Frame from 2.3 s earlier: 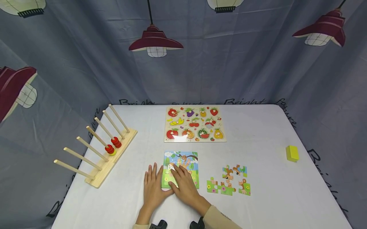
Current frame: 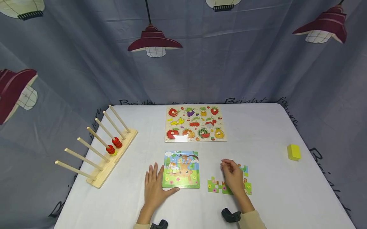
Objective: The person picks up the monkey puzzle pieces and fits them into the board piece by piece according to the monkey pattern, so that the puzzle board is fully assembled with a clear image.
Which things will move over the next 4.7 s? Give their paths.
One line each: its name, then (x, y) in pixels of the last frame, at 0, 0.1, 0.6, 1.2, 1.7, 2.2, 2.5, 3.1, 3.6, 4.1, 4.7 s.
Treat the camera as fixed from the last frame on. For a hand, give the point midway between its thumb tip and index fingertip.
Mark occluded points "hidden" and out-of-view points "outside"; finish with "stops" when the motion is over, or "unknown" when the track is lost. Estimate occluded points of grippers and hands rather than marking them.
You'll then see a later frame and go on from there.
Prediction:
monkey face center puzzle piece: (229, 174) (229, 174) (229, 174) (229, 173) (230, 173) (230, 173) (230, 173) (230, 171) (221, 172) (196, 175) (184, 172)
right hand: (226, 163) (232, 162) (243, 167) (234, 173) (233, 175) (233, 176) (233, 175) (235, 170) (226, 169) (201, 173) (189, 169)

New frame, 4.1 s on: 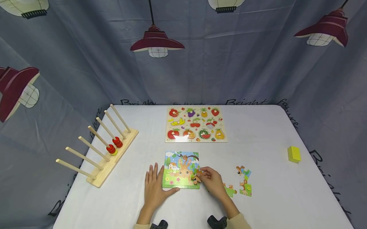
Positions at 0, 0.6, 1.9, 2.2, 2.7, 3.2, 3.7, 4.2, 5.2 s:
monkey face center puzzle piece: (197, 176) (185, 172) (183, 169) stops
right hand: (202, 173) (189, 170) (186, 167) (186, 168) (183, 177) stops

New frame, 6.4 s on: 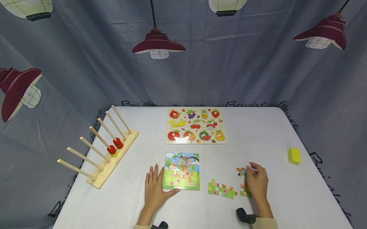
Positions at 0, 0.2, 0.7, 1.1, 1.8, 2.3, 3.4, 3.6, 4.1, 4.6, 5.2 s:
blue and green puzzle piece with monkey eye: (244, 174) (244, 174) (245, 174) (245, 174) (245, 174) (243, 172) (194, 170) stops
right hand: (253, 165) (258, 168) (254, 176) (252, 178) (255, 177) (255, 174) (203, 169) (201, 168) (199, 168) (200, 169) (198, 172)

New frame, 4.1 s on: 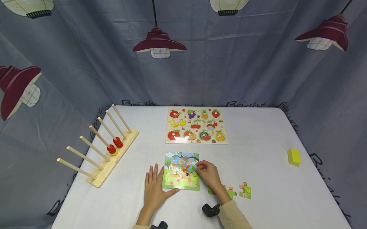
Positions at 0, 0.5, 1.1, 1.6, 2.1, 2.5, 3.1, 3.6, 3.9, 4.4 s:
right hand: (199, 168) (200, 169) (198, 172) (191, 180) (189, 183) (191, 183) (214, 177) (218, 183) (217, 186) (217, 188)

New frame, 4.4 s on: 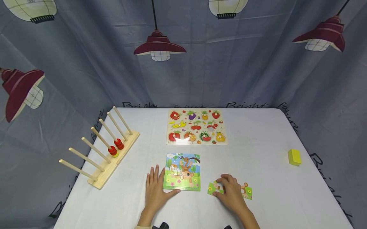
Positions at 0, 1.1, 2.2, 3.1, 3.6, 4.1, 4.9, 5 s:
green corner puzzle piece with yellow flower: (213, 188) (212, 188) (210, 188) (204, 185) (187, 181) (174, 179) (171, 180) (171, 179)
right hand: (218, 188) (216, 187) (213, 185) (207, 180) (191, 176) (178, 173) (176, 179) (176, 179)

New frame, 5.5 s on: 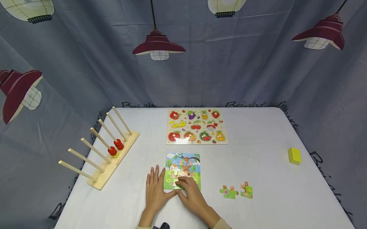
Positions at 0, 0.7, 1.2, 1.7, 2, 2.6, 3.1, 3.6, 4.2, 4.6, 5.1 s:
right hand: (178, 187) (177, 191) (188, 189) (224, 179) (238, 184) (237, 192) (237, 195) (235, 194) (236, 193) (236, 192) (229, 190)

